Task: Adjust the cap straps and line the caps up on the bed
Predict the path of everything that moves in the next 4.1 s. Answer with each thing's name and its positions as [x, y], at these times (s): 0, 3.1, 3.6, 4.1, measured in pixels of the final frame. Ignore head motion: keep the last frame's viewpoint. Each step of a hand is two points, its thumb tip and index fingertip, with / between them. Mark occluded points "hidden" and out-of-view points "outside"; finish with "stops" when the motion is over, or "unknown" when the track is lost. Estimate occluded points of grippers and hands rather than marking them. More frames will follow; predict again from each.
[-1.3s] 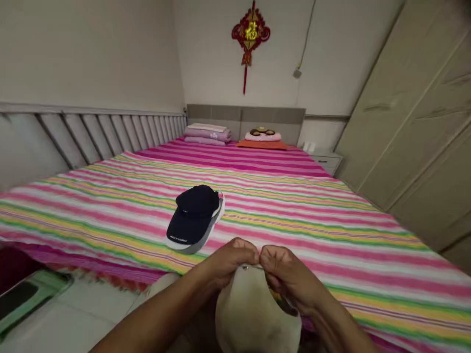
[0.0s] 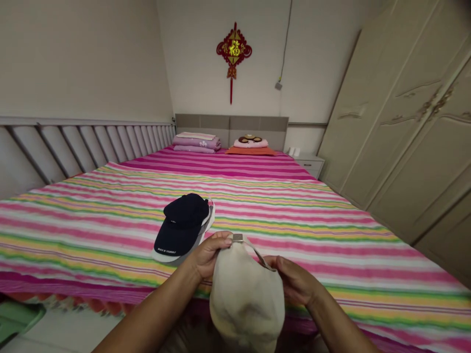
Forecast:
beige baseball cap: [247, 292] hidden hidden [294, 261]

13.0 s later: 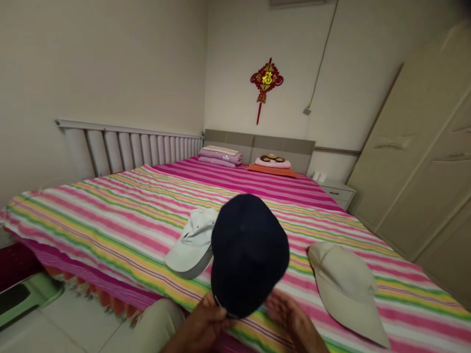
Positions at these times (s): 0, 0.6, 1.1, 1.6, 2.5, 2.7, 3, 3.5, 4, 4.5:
navy baseball cap: [249, 253] [280, 328] [282, 342] [284, 349] [268, 351] outside outside outside outside outside
left hand: [229, 311]/[228, 294] [235, 306]/[246, 304] [239, 301]/[248, 292] [258, 314]/[266, 305] [259, 303]/[274, 286] [279, 315]/[285, 301] [285, 316]/[287, 304] [293, 333]/[291, 310] [271, 295]/[277, 293] [267, 295]/[271, 290]
right hand: [294, 315]/[272, 297] [326, 308]/[312, 301] [338, 339]/[329, 328] outside [352, 333]/[347, 338] [314, 316]/[319, 332] [298, 315]/[295, 320] [293, 306]/[288, 317] [293, 308]/[295, 323] [284, 306]/[293, 326]

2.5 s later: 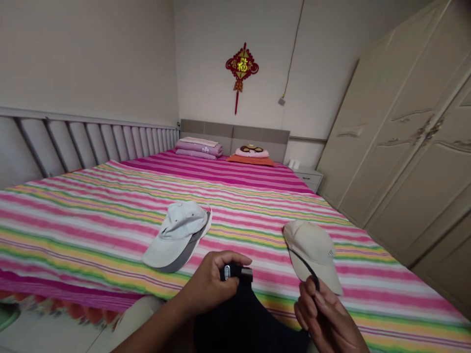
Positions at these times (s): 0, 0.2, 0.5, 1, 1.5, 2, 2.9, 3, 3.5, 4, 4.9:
navy baseball cap: [247, 320] [248, 330] [248, 339] [251, 337] [244, 333] [241, 334] [237, 336] [237, 338] [239, 342] [242, 346] [244, 349]
left hand: [237, 281]/[250, 264] [254, 287]/[260, 275] [259, 287]/[262, 277] [266, 299]/[264, 281] [246, 272]/[253, 269] [243, 272]/[247, 268] [243, 278]/[246, 269] [242, 280]/[247, 270] [246, 284]/[250, 276] [250, 288]/[254, 279] [243, 274]/[249, 268]
right hand: [312, 289]/[309, 293] [282, 282]/[287, 294] [270, 283]/[268, 289] [266, 277]/[262, 287] [265, 279]/[267, 291] [257, 278]/[266, 294] [253, 277]/[262, 297] [252, 279]/[263, 300] [253, 279]/[262, 294] [257, 286]/[265, 283] [248, 276]/[255, 289]

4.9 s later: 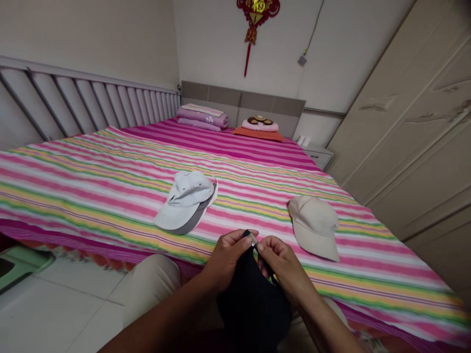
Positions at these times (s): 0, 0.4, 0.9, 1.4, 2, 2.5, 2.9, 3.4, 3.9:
navy baseball cap: [252, 298] [254, 303] [253, 303] [252, 302] [248, 302] [250, 304] [250, 304] [248, 302] [246, 278]
left hand: [252, 239]/[258, 235] [256, 245]/[259, 240] [259, 257]/[261, 242] [257, 251]/[252, 262] [250, 248]/[248, 257] [249, 254]/[247, 257] [249, 258]/[245, 251] [251, 253]/[249, 249] [238, 229]/[232, 233]
right hand: [258, 241]/[263, 252] [261, 243]/[263, 258] [258, 247]/[252, 246] [255, 249]/[257, 254] [258, 257]/[260, 267] [262, 248]/[261, 268] [258, 246]/[266, 271] [251, 258]/[262, 266] [267, 247]/[262, 255]

